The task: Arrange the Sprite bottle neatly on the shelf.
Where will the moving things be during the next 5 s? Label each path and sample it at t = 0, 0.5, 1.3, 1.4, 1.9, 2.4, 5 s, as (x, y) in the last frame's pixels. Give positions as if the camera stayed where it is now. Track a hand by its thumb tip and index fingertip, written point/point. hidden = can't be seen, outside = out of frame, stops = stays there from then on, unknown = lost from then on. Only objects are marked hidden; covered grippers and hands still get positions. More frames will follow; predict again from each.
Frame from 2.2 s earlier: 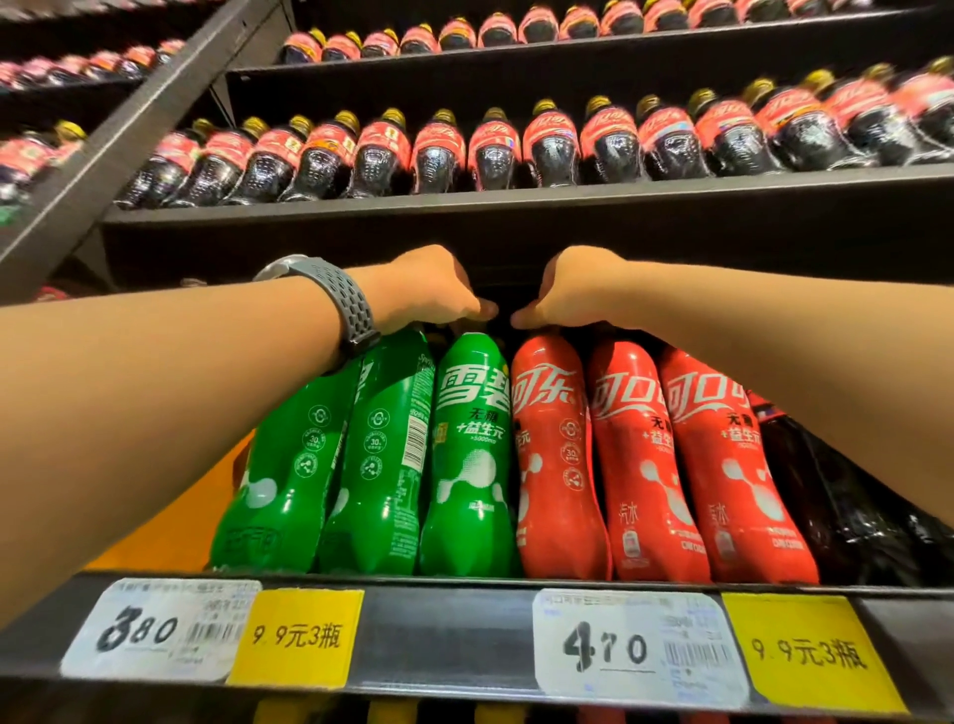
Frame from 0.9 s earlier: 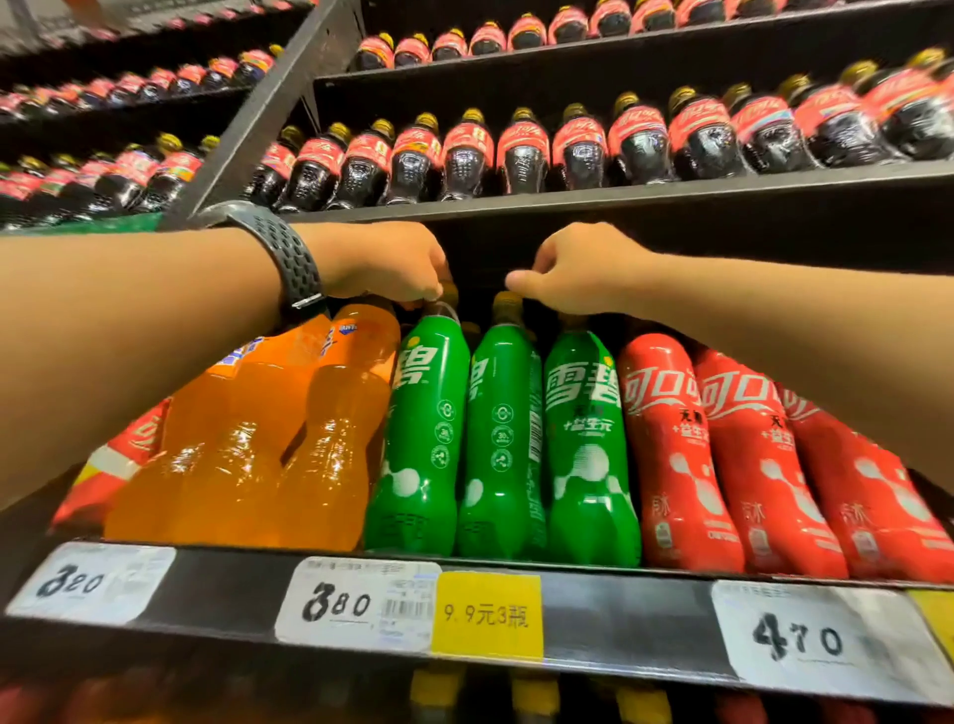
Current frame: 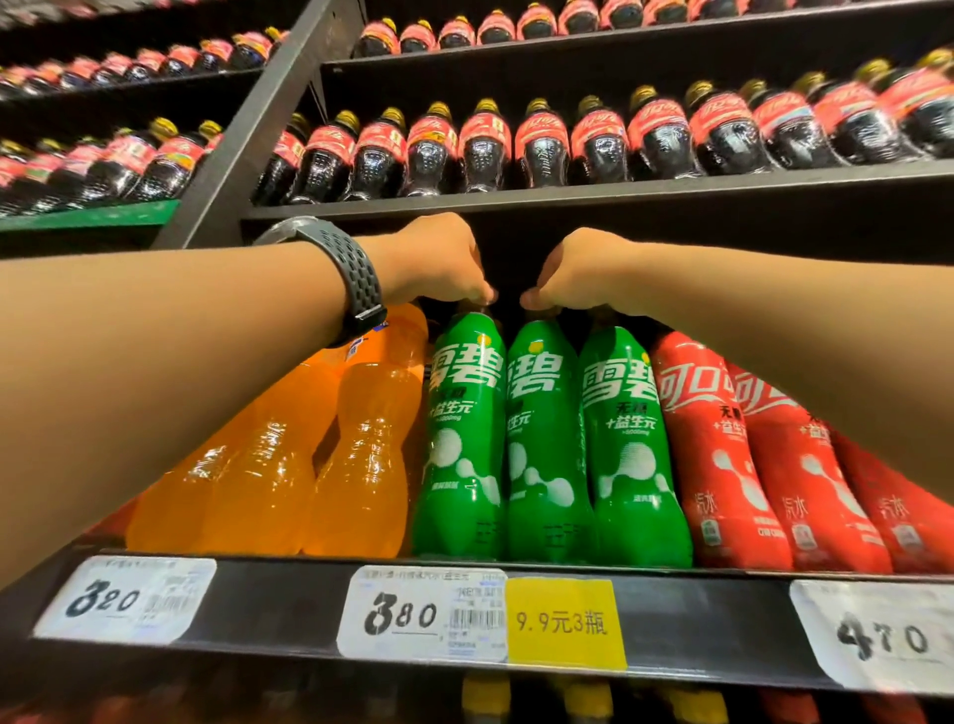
green Sprite bottle: (544, 437) (544, 437) (547, 435) (541, 413) stops
orange Fanta bottle: (176, 493) (176, 493) (176, 493) (176, 493) (176, 493) (176, 493) (223, 424)
orange Fanta bottle: (271, 455) (271, 455) (271, 455) (271, 455) (282, 421) (292, 420) (288, 411)
left hand: (499, 293)/(480, 285) (481, 275)/(475, 274) (493, 263)/(470, 263) (464, 242)/(452, 251) (347, 265)/(356, 263) (376, 277)/(350, 267) unknown
right hand: (514, 303)/(546, 292) (507, 302)/(542, 295) (517, 276)/(542, 269) (508, 267)/(530, 265) (375, 246)/(423, 268) (377, 275)/(421, 285) (265, 275)/(281, 273)

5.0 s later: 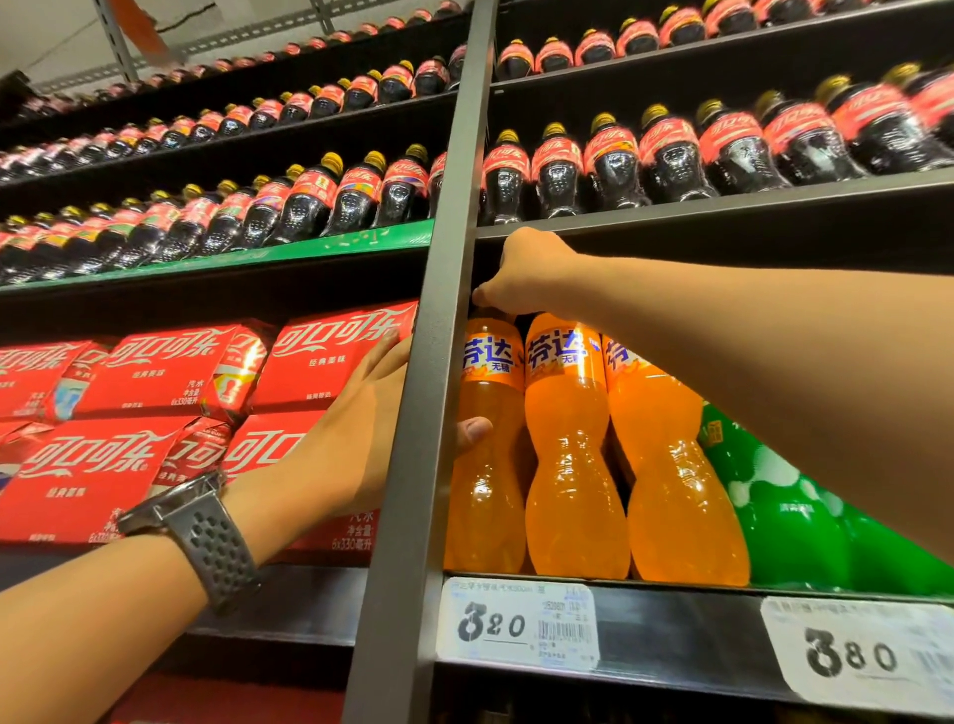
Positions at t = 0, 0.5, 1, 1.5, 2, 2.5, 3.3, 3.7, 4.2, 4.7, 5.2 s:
green Sprite bottle: (887, 545) (887, 545) (887, 545) (887, 545) (887, 545) (887, 545) (887, 545) (897, 452) (891, 449) (880, 447) (832, 455)
green Sprite bottle: outside outside outside outside outside outside outside (947, 452) (943, 448) outside outside
orange Fanta bottle: (486, 440) (487, 441) (489, 414) stops
right hand: (478, 292)/(501, 289) (469, 284)/(501, 284) (485, 279)/(517, 280) (702, 507)/(645, 397) (817, 719)/(697, 515) outside/(942, 543) (887, 288)/(874, 274) (837, 292)/(831, 292) (829, 290)/(831, 286) (846, 284)/(841, 281) outside

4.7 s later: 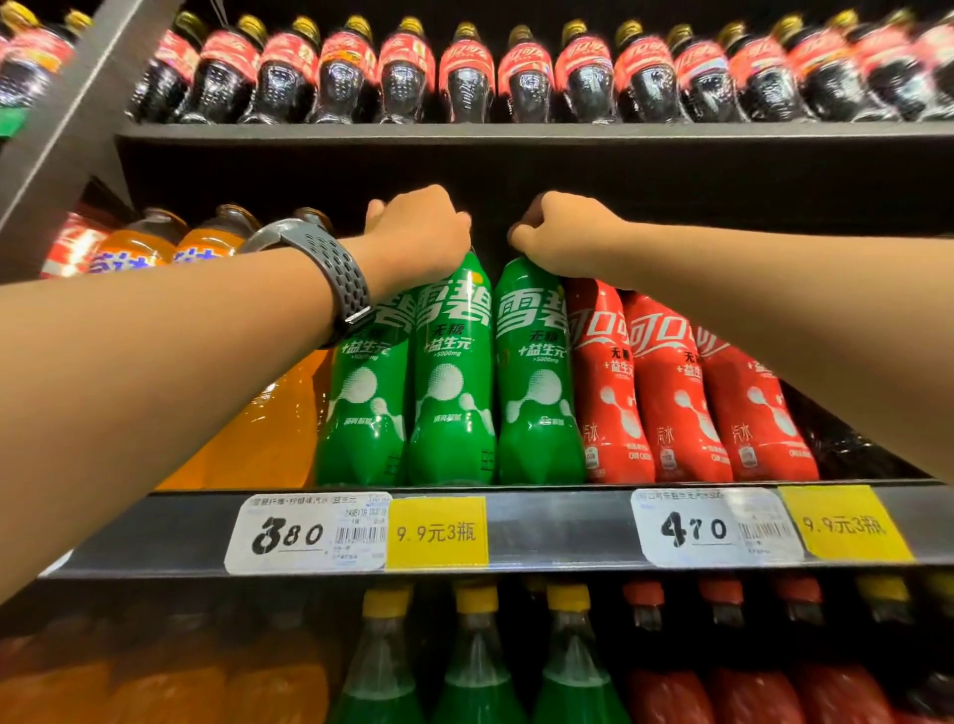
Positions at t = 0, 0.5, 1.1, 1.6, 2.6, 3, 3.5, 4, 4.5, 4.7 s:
green Sprite bottle: (452, 370) (443, 379) (396, 252) stops
green Sprite bottle: (537, 370) (381, 246) stops
red Coca-Cola bottle: (608, 381) (608, 381) (590, 382) (596, 379) (628, 380) (636, 412) stops
red Coca-Cola bottle: (678, 388) (678, 388) (676, 383) (682, 377) (702, 389) stops
red Coca-Cola bottle: (757, 406) (757, 406) (757, 406) (757, 406) (757, 406) (752, 384) (748, 384) (768, 378) stops
left hand: (461, 207)/(449, 225) (480, 212)/(466, 202) (595, 244)/(553, 241) (602, 238)/(567, 238) (665, 209)/(632, 224) (737, 240)/(693, 251) (709, 249)/(696, 246) (724, 239)/(710, 243) (723, 233)/(700, 240) (727, 229)/(704, 237)
right hand: (510, 227)/(525, 226) (617, 226)/(620, 228) (624, 249)/(633, 246) (624, 236)/(635, 245) (691, 216)/(694, 221) (754, 238)/(767, 235) (742, 255)/(758, 247) (751, 239)/(757, 245) (751, 235)/(759, 245) (757, 226)/(762, 238)

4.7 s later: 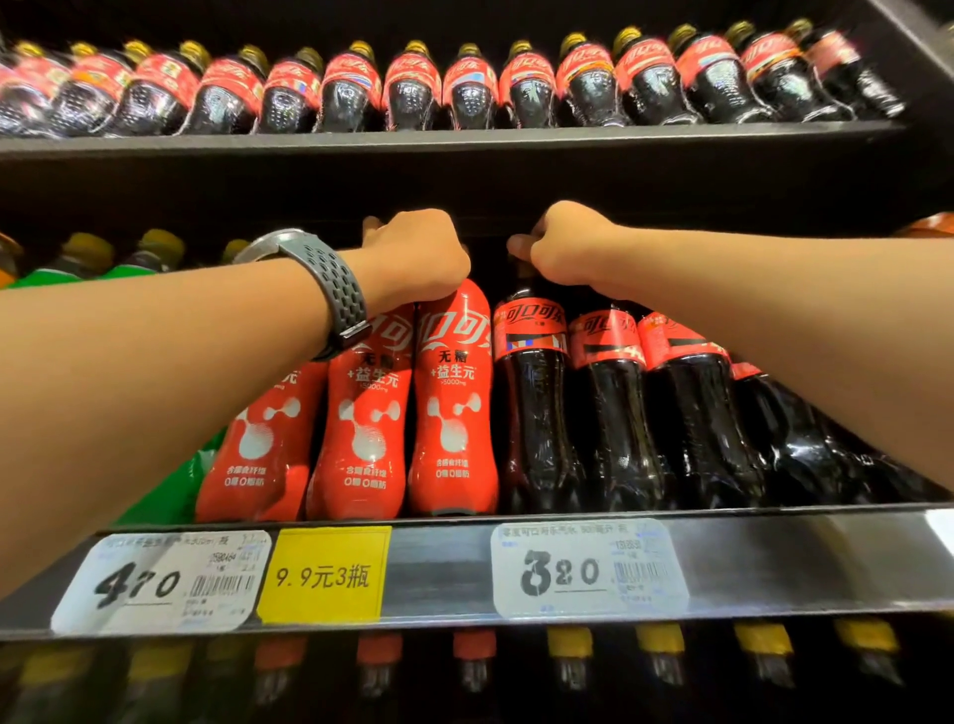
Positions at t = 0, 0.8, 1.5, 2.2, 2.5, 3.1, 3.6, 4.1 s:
red Coca-Cola bottle: (452, 396) (451, 403) (480, 449) stops
dark cola bottle with red label: (534, 391) (538, 415) stops
dark cola bottle with red label: (616, 399) (618, 394) (634, 396) (689, 390) (742, 417) stops
dark cola bottle with red label: (701, 403) (701, 403) (698, 392) (715, 387) (727, 394) stops
dark cola bottle with red label: (783, 430) (783, 430) (783, 430) (783, 430) (783, 430) (776, 394) (772, 391) (761, 387)
left hand: (465, 243)/(446, 252) (496, 246)/(481, 250) (589, 265)/(570, 271) (596, 259)/(577, 271) (595, 260)/(568, 273) (732, 258)/(713, 274) (733, 251)/(730, 257) (755, 220)/(713, 227)
right hand: (507, 240)/(529, 252) (557, 236)/(548, 244) (637, 266)/(662, 261) (649, 235)/(673, 245) (762, 236)/(767, 233) (786, 276)/(784, 275) (800, 258)/(828, 267) (798, 249)/(811, 238)

